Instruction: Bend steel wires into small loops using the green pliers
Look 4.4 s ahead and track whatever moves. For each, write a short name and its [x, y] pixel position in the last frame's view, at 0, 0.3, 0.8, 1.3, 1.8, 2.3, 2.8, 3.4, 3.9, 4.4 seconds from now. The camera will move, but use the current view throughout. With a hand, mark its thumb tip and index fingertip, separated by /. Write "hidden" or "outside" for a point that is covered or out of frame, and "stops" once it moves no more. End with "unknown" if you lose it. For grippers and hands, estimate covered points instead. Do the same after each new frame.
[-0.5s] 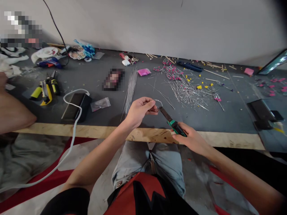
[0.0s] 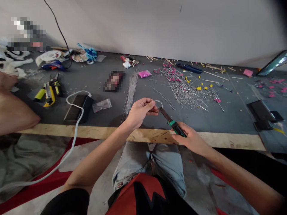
green-handled pliers: [172, 122] [172, 123] [170, 120] [176, 101] [177, 97] stops
steel wire loop: [157, 106] [157, 107] [156, 104] [152, 97] [156, 97] [156, 99] [155, 101] [151, 116] [153, 111] [153, 111]
left hand: [156, 102]/[155, 105] [156, 103]/[155, 105] [154, 101]/[153, 102] [151, 95]/[151, 96] [153, 95]/[154, 97] [155, 98]/[155, 99] [132, 97]/[132, 93] [154, 99]/[155, 96] [135, 92]/[134, 87] [129, 96]/[128, 94]
right hand: [174, 134]/[171, 130] [174, 134]/[172, 131] [173, 130]/[171, 129] [175, 110]/[179, 110] [174, 102]/[176, 99] [157, 103]/[157, 104] [155, 105]/[155, 104] [152, 118]/[152, 117] [154, 114]/[154, 112] [174, 101]/[174, 99]

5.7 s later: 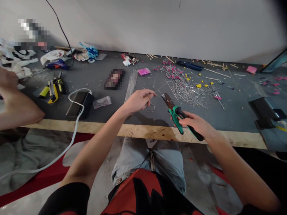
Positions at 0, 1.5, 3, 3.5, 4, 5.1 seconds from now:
green-handled pliers: [174, 111] [166, 109] [164, 109] [180, 108] [181, 105] [181, 105]
straight steel wire: [157, 96] [156, 98] [156, 97] [155, 95] [157, 107] [163, 93]
left hand: [154, 95]/[156, 97] [153, 99]/[153, 98] [146, 97]/[146, 99] [140, 97]/[140, 98] [162, 113]/[160, 114] [153, 103]/[154, 101]
right hand: [179, 121]/[174, 118] [167, 122]/[167, 120] [167, 120]/[164, 117] [181, 115]/[183, 112] [161, 102]/[160, 108] [163, 90]/[161, 90]

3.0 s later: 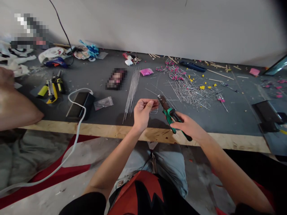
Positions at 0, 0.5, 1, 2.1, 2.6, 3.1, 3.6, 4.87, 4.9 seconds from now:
green-handled pliers: [169, 112] [184, 110] [185, 108] stops
steel wire loop: [154, 110] [154, 110] [154, 110] [153, 108] [155, 106] [157, 98] [160, 99] stops
straight steel wire: [161, 100] [160, 97] [162, 110] [167, 94] [169, 93] [160, 98] [164, 96] [161, 95] [161, 95]
left hand: [151, 100]/[151, 101] [145, 99]/[144, 100] [167, 116]/[165, 117] [156, 104]/[157, 103] [154, 100]/[157, 102] [155, 93]/[156, 93] [158, 96]/[159, 96] stops
right hand: [172, 124]/[169, 120] [184, 118]/[186, 115] [166, 105]/[165, 111] [167, 92]/[164, 92] [169, 92]/[166, 96] [159, 98]/[159, 100] [166, 93]/[166, 97] [162, 97]/[161, 97] [162, 97]/[161, 97]

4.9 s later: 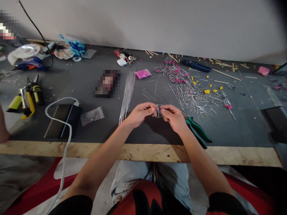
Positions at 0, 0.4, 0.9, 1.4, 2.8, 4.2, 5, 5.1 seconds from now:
right hand: [162, 110]/[161, 108] [163, 109]/[161, 108] [166, 107]/[165, 105] [164, 109]/[164, 108] [168, 107]/[168, 109] [164, 109]/[160, 107] [161, 110]/[156, 108] [162, 109]/[157, 107]

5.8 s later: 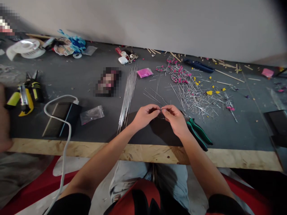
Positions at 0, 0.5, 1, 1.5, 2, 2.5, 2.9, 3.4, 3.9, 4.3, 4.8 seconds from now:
steel wire loop: [161, 112] [161, 113] [161, 113] [159, 114] [159, 114] [161, 114] [160, 112] [160, 109] [161, 109] [159, 108] [161, 118]
straight steel wire: [163, 109] [164, 109] [168, 109] [166, 110] [166, 110] [169, 107] [172, 105] [167, 115] [162, 124] stops
left hand: [159, 111]/[161, 111] [159, 111]/[160, 110] [159, 110]/[158, 109] [157, 111]/[158, 110] [158, 111]/[158, 110] [159, 111]/[159, 109] [158, 108]/[157, 107] [154, 106]/[155, 104] [157, 110]/[159, 103] [155, 105]/[156, 105] [156, 113]/[155, 116]
right hand: [163, 110]/[162, 109] [164, 110]/[163, 109] [164, 109]/[162, 109] [162, 111]/[159, 110] [162, 111]/[160, 111] [162, 110]/[160, 110] [165, 108]/[162, 106] [164, 112]/[160, 108] [166, 108]/[165, 105] [172, 106]/[173, 102] [191, 136]/[193, 132]

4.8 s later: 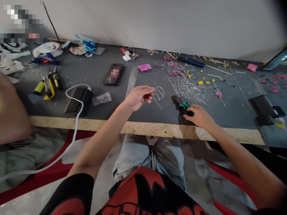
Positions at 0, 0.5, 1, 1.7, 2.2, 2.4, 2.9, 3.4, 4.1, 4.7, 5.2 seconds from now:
green-handled pliers: [183, 106] [177, 126] [176, 129] [176, 125] [161, 112] [160, 110] [163, 113] [168, 115] [170, 112] [170, 114] [186, 104]
steel wire loop: [158, 93] [158, 99] [161, 104] [162, 101] [147, 91] [147, 90] [152, 92] [160, 93] [161, 90] [155, 93] [152, 93]
left hand: [154, 89]/[154, 92] [153, 94]/[152, 98] [158, 98]/[154, 102] [148, 86]/[154, 97] [172, 116]/[165, 105] [170, 114]/[165, 108] [175, 120]/[168, 109] [178, 123]/[175, 114] [178, 123]/[176, 110] [153, 91]/[155, 94] [148, 92]/[152, 94]
right hand: [185, 116]/[187, 114] [184, 143]/[175, 132] [181, 145]/[171, 130] [181, 141]/[174, 133] [162, 122]/[159, 112] [162, 122]/[164, 110] [165, 124]/[162, 115] [168, 127]/[164, 121] [169, 124]/[169, 114] [173, 125]/[171, 121] [185, 111]/[189, 111]

